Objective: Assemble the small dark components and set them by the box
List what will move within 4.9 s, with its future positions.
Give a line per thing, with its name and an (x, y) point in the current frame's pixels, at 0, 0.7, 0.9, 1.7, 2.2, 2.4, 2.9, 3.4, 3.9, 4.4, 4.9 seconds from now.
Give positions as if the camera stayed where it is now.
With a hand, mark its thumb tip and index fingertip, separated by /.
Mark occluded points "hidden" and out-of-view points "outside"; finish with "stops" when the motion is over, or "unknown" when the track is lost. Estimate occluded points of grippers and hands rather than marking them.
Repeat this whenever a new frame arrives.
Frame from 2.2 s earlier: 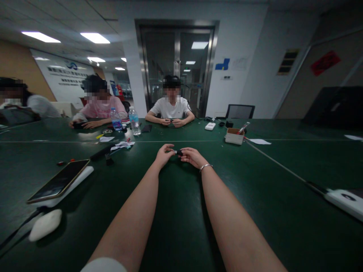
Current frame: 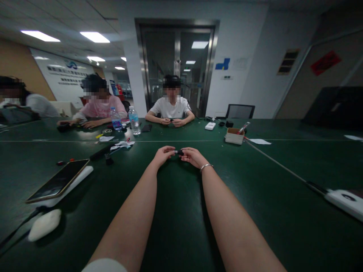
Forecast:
left hand: (176, 152)/(175, 149) (176, 151)/(176, 150) (177, 151)/(176, 150) (176, 149)/(174, 153) (176, 148)/(173, 155) (175, 147)/(173, 155) (174, 147)/(172, 157) (175, 148)/(173, 157) (177, 151)/(176, 153) (177, 151)/(175, 155) (177, 150)/(175, 156)

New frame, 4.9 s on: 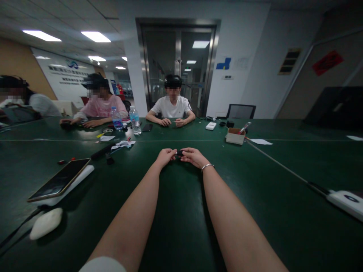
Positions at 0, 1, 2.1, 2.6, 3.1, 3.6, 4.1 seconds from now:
left hand: (177, 150)/(175, 156) (176, 149)/(175, 157) (177, 152)/(176, 148) stops

